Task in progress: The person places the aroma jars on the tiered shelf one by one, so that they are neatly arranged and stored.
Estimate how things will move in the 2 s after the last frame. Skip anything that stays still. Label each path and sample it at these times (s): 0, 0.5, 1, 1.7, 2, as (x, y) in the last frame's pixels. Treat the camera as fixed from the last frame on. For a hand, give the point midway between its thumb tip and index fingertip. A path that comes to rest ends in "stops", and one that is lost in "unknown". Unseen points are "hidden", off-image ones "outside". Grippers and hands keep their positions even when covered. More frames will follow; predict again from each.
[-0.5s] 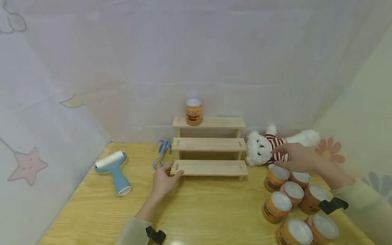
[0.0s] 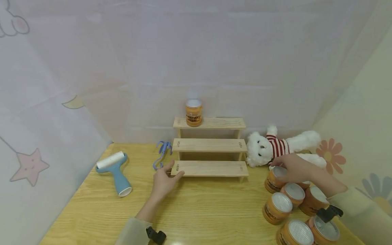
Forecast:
orange aroma jar: (276, 179) (275, 176) (270, 158) (258, 138) (249, 130)
right hand: (267, 172) (267, 169) (262, 151) (250, 131) (242, 122)

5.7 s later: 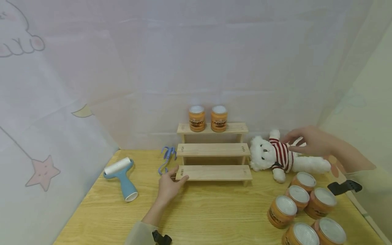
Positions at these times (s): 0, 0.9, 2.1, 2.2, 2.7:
orange aroma jar: (303, 182) (303, 182) (293, 167) (290, 162) (267, 139)
right hand: (279, 147) (292, 179) (285, 161) (281, 157) (260, 132)

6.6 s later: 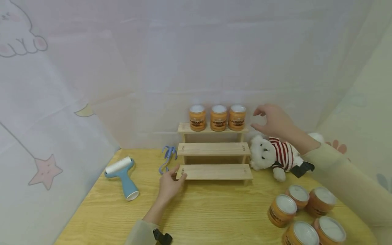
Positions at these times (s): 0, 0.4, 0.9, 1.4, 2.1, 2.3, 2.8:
orange aroma jar: (282, 210) (282, 210) (282, 210) (281, 212) (266, 177) (253, 165) (226, 145)
right hand: (248, 122) (261, 165) (269, 198) (275, 209) (259, 175) (248, 160) (220, 141)

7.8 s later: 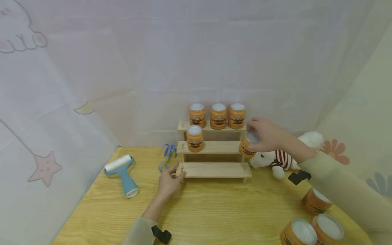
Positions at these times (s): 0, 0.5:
orange aroma jar: (249, 144) (227, 139)
right hand: (243, 139) (221, 133)

